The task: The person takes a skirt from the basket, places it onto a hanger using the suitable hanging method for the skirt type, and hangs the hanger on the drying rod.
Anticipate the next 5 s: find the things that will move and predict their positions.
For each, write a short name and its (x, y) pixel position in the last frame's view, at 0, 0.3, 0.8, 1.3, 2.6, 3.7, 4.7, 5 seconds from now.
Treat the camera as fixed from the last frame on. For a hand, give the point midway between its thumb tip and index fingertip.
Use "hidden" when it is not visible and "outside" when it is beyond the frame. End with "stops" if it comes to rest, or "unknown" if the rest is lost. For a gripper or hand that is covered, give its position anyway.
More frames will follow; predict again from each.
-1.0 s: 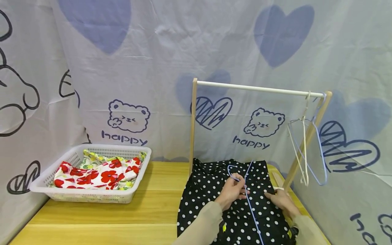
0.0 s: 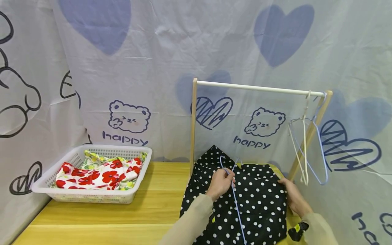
black polka-dot skirt: (242, 202) (242, 201) (248, 201) (239, 204) (239, 202) (232, 194) (228, 189) (222, 188)
blue hanger: (235, 191) (234, 190) (230, 189) (228, 190) (229, 181) (224, 167) (218, 156) (218, 156)
left hand: (230, 172) (232, 174) (227, 171) (227, 170) (229, 161) (229, 150) (225, 140) (224, 139)

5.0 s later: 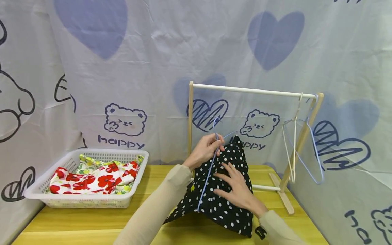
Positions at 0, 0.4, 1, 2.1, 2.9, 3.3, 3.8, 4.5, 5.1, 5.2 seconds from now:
black polka-dot skirt: (219, 189) (222, 182) (221, 185) (225, 191) (222, 190) (222, 188) (222, 190) (228, 191) (247, 168) (251, 167)
blue hanger: (214, 158) (216, 158) (218, 156) (222, 153) (220, 153) (223, 153) (235, 155) (251, 146) (272, 132) (276, 130)
left hand: (220, 141) (221, 141) (222, 136) (229, 139) (225, 136) (227, 137) (239, 139) (236, 146) (252, 180) (255, 185)
right hand: (213, 176) (203, 201) (214, 186) (230, 162) (218, 180) (226, 176) (226, 169) (244, 159) (264, 144) (267, 142)

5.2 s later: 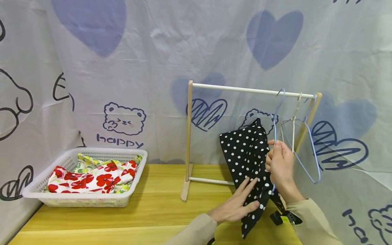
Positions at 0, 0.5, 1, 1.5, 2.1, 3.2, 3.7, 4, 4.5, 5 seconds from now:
black polka-dot skirt: (250, 167) (260, 165) (263, 169) (262, 168) (260, 168) (255, 169) (267, 172) stops
blue hanger: (275, 129) (285, 125) (289, 127) (287, 128) (286, 130) (290, 132) stops
left hand: (253, 185) (261, 194) (258, 195) (255, 195) (250, 196) (198, 193) (187, 187) (180, 183) (145, 167) (130, 174)
right hand: (266, 141) (276, 134) (280, 134) (278, 136) (277, 136) (257, 156) (232, 172) (226, 179) (214, 190) (203, 194)

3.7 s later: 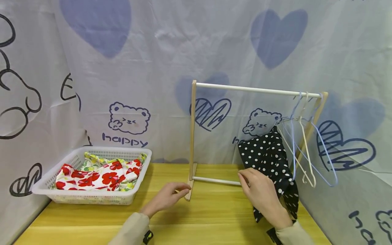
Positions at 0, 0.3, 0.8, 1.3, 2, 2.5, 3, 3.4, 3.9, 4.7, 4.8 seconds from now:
red floral skirt: (99, 176) (99, 176) (99, 176) (98, 177) (100, 176) (127, 164) (146, 167) (151, 169) (164, 178) (186, 202) (186, 202)
left hand: (190, 186) (183, 182) (149, 166) (135, 173) (129, 160) (133, 138) (173, 146) (182, 153) (197, 168) (205, 204) (201, 204)
right hand: (235, 172) (230, 179) (217, 190) (206, 193) (201, 189) (200, 189) (202, 188) (206, 187) (212, 181) (217, 186) (218, 185)

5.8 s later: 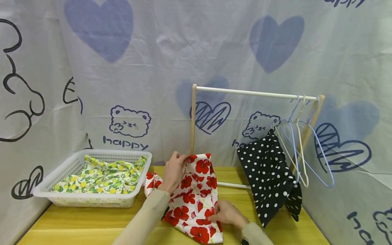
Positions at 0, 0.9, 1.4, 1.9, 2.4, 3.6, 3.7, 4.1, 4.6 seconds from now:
red floral skirt: (191, 199) (195, 206) (196, 208) (198, 203) (198, 204) (197, 207) stops
left hand: (188, 157) (180, 178) (177, 190) (165, 171) (162, 172) (165, 177) (163, 174) (165, 185) (167, 190)
right hand: (210, 212) (214, 191) (229, 180) (239, 174) (232, 172) (228, 202) (229, 202) (228, 200) (231, 196)

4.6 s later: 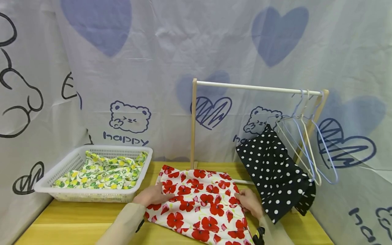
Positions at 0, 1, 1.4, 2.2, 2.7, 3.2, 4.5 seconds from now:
left hand: (168, 186) (163, 172) (162, 187) (163, 179) (177, 186) (183, 192) unknown
right hand: (232, 192) (233, 184) (232, 187) (231, 185) (230, 184) (230, 182) (266, 144)

